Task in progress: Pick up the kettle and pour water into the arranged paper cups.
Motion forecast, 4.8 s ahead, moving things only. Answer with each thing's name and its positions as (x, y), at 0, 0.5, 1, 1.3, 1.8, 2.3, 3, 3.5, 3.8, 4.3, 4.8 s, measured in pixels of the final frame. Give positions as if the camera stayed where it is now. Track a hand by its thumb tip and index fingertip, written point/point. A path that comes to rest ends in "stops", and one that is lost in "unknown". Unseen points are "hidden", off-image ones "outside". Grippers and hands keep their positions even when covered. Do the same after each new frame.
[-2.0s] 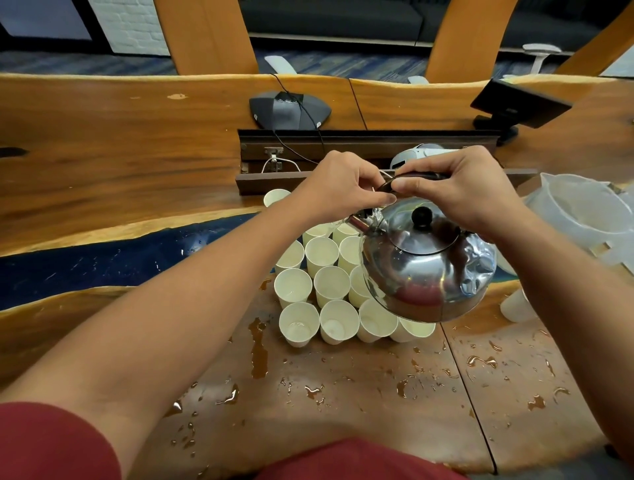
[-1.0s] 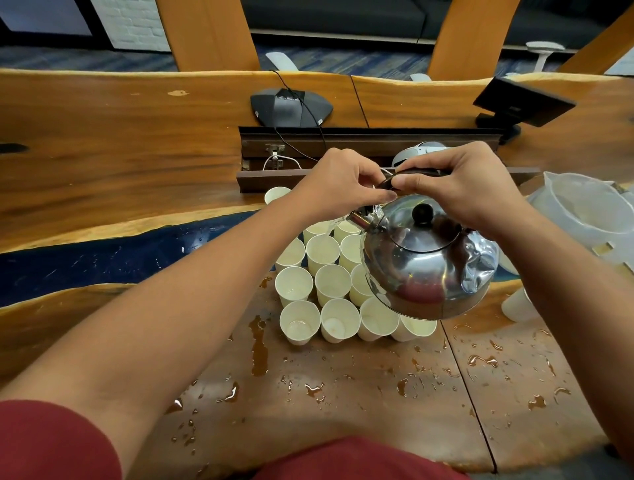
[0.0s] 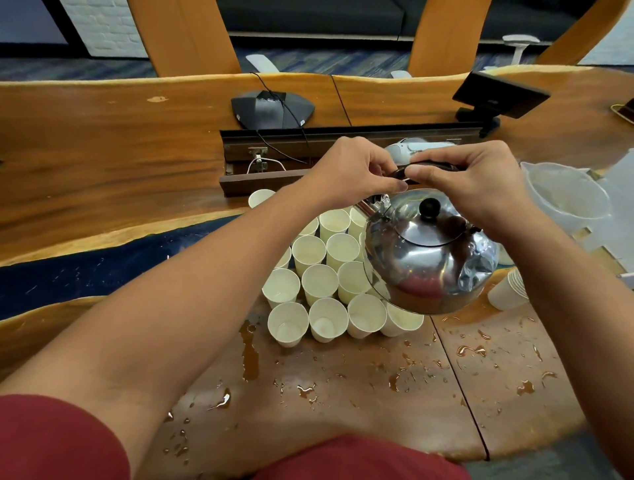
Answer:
stainless steel kettle: (431, 250) (445, 255) (448, 258) (448, 259) (450, 260) (448, 260) (484, 263) (486, 262) (487, 263) (474, 266) (485, 288)
left hand: (405, 185)/(397, 182) (414, 191)/(404, 188) (414, 196)/(404, 192) (414, 197)/(404, 195) (414, 199)/(406, 195) (423, 195)/(415, 191) (447, 197)/(447, 191) (443, 196)/(447, 190) (444, 197)/(448, 193) (444, 198)/(448, 192) (452, 218)/(454, 207)
right hand: (409, 167)/(410, 161) (416, 173)/(418, 163) (417, 178)/(418, 171) (416, 180)/(417, 175) (416, 182)/(418, 174) (428, 179)/(430, 170) (459, 179)/(462, 173) (457, 180)/(460, 176) (456, 181)/(458, 176) (458, 186)/(463, 177) (470, 206)/(473, 195)

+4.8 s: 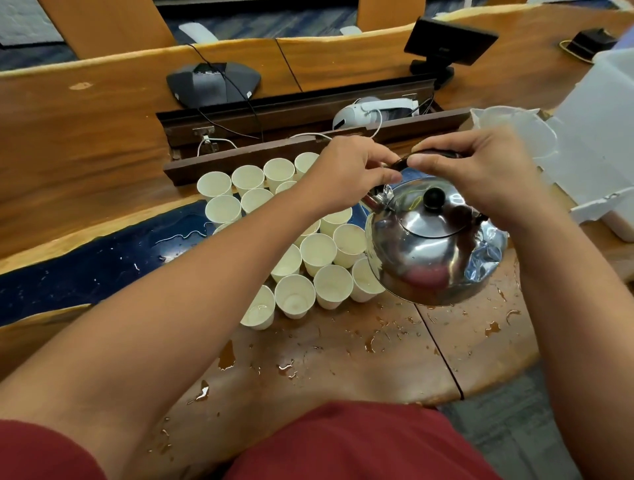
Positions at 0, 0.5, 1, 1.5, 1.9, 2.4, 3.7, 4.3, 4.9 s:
stainless steel kettle: (435, 240) (439, 260) (446, 261) (448, 261) (440, 259) (427, 256) (414, 265) (411, 265) (382, 265)
left hand: (397, 174)/(400, 162) (397, 199)/(401, 189) (401, 203)/(404, 194) (401, 202)/(406, 193) (400, 199)/(404, 191) (386, 196)/(390, 187) (361, 211)/(362, 199) (361, 205)/(363, 193) (330, 204)/(334, 192)
right hand: (410, 158)/(412, 146) (405, 185)/(408, 175) (409, 187)/(410, 178) (410, 186)/(411, 178) (412, 184)/(414, 176) (399, 180)/(400, 168) (365, 192)/(365, 184) (367, 188)/(369, 181) (334, 189)/(335, 181)

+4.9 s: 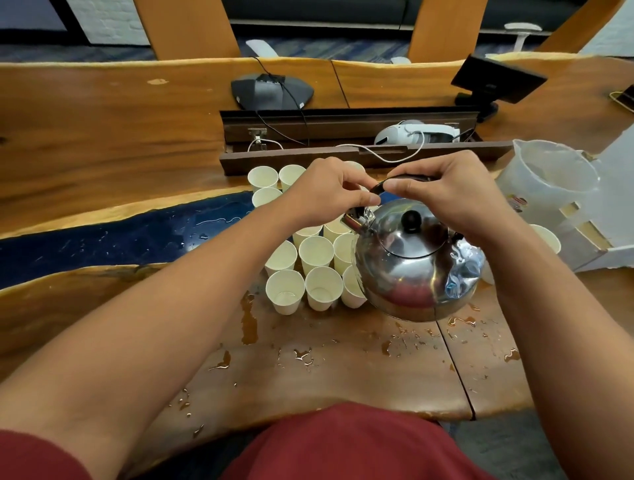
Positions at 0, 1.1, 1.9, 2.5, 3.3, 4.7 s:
stainless steel kettle: (418, 258) (417, 258) (407, 258) (376, 254) (371, 253) (373, 276)
left hand: (377, 198)/(382, 188) (364, 204)/(370, 189) (362, 200)/(366, 190) (328, 200)/(331, 190) (312, 204)/(316, 192) (320, 222)/(323, 211)
right hand: (386, 181)/(386, 176) (372, 188)/(374, 184) (368, 185)/(369, 182) (331, 183)/(333, 180) (312, 190)/(314, 185) (326, 208)/(325, 200)

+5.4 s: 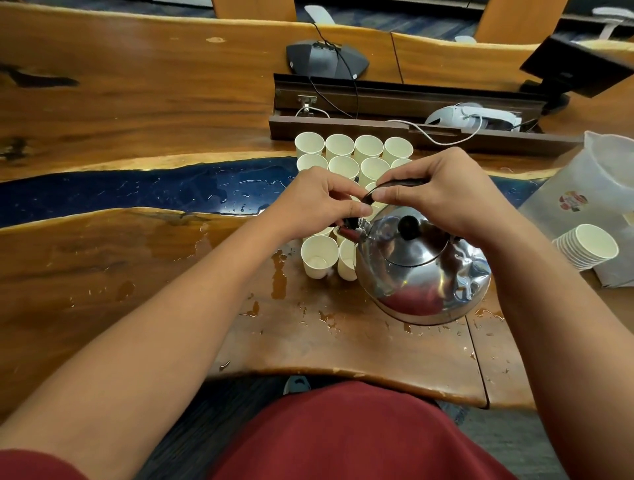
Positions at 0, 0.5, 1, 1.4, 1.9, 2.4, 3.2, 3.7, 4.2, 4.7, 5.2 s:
stainless steel kettle: (423, 263) (423, 265) (423, 265) (422, 263) (467, 270) (473, 274) (464, 274) (491, 275) (508, 281) (513, 285) (516, 288)
left hand: (367, 208)/(375, 195) (364, 210)/(370, 198) (364, 213)/(371, 201) (376, 205)/(382, 193) (414, 210)/(421, 200) (417, 217)/(422, 208) (416, 216)/(421, 206) (446, 211)/(452, 200) (457, 221)/(467, 211) (460, 224)/(471, 215) (463, 226)/(473, 216)
right hand: (373, 193)/(374, 184) (371, 196)/(372, 187) (368, 198)/(370, 187) (387, 188)/(386, 180) (426, 195)/(425, 187) (427, 202)/(427, 194) (429, 202)/(430, 192) (464, 196)/(466, 186) (474, 204)/(473, 197) (476, 208)/(475, 203) (478, 211)/(478, 204)

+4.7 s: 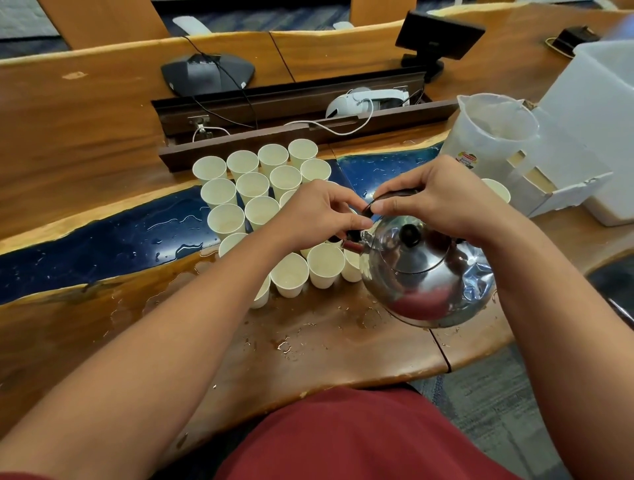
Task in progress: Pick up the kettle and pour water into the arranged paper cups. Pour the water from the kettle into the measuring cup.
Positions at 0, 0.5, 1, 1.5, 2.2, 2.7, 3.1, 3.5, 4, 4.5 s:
stainless steel kettle: (426, 268) (429, 270) (429, 271) (466, 265) (473, 267) (475, 268) (467, 270) (475, 281) (491, 297) (501, 286)
left hand: (367, 222)/(373, 210) (370, 223)/(375, 210) (381, 217)/(383, 206) (415, 209)/(420, 201) (418, 216)/(424, 205) (419, 218)/(427, 206) (422, 220)/(427, 210) (451, 236)/(452, 222) (472, 271)/(475, 260) (488, 270)/(480, 240)
right hand: (372, 206)/(371, 200) (375, 208)/(374, 200) (389, 201)/(389, 193) (427, 193)/(425, 186) (426, 200)/(425, 193) (426, 200)/(425, 195) (434, 207)/(434, 198) (469, 228)/(470, 214) (493, 266)/(488, 253) (504, 247)/(501, 237)

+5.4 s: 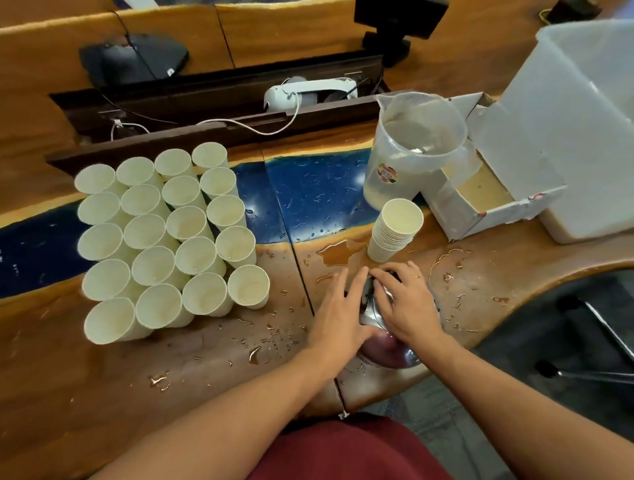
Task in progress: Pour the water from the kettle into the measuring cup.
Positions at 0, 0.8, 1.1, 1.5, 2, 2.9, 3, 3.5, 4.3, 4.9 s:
stainless steel kettle: (392, 325) (394, 319) (394, 319) (394, 317) (415, 290) (437, 261) stops
stack of paper cups: (394, 230) (394, 230) (396, 225) (362, 225) (359, 222) (357, 224) (357, 224) (353, 229) (337, 261) (326, 286)
clear plastic measuring jug: (413, 152) (413, 152) (413, 152) (413, 152) (413, 152) (416, 149) (418, 148) (424, 152) stops
left hand: (384, 330)/(364, 264) (395, 258)/(370, 211) (411, 250)/(393, 204) (384, 240)/(353, 203) (380, 238)/(352, 201) (381, 239)/(348, 204) (382, 239)/(348, 204) (378, 245)/(344, 211) (366, 262)/(331, 228) (346, 249)/(330, 241)
right hand: (379, 281)/(374, 272) (438, 237)/(435, 201) (416, 252)/(397, 209) (408, 302)/(388, 274) (430, 248)/(412, 240) (457, 141)/(445, 167) (456, 144)/(445, 170) (458, 150)/(448, 180) (398, 194)/(397, 190) (345, 235)/(335, 244)

